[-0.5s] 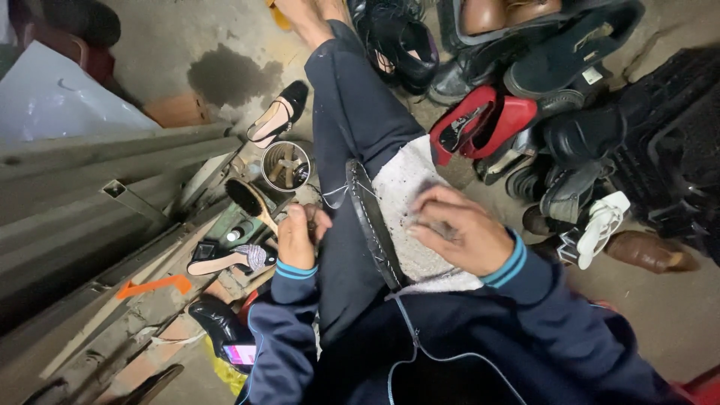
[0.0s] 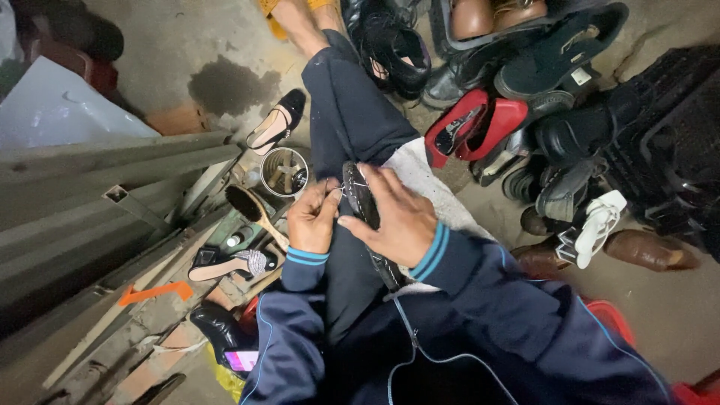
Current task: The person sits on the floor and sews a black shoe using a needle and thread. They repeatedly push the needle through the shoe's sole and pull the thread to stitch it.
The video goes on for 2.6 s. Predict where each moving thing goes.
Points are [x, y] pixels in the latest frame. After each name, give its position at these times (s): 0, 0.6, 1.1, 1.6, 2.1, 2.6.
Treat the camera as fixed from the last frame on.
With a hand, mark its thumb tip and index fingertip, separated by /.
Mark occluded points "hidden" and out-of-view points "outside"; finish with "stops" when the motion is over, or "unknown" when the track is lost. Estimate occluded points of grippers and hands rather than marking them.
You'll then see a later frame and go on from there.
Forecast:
black shoe with white stitching: [372, 225] [384, 223] [386, 221] [385, 221] [384, 221] [394, 217]
stitching needle awl: [331, 194] [364, 199] [352, 192] [359, 199] [367, 207] [367, 212]
white thread: [350, 187] [368, 177] [368, 174] [441, 159] [388, 191] [381, 185]
left hand: [336, 192]/[335, 182] [368, 202]/[367, 218] [363, 183]/[361, 179] [355, 207]/[358, 214] [367, 211]/[358, 240] [374, 219]/[363, 219]
right hand: [346, 223]/[360, 164] [378, 194]/[384, 181] [375, 193]/[385, 176] [497, 128]/[492, 164] [383, 221]/[394, 193] [400, 205]/[409, 183]

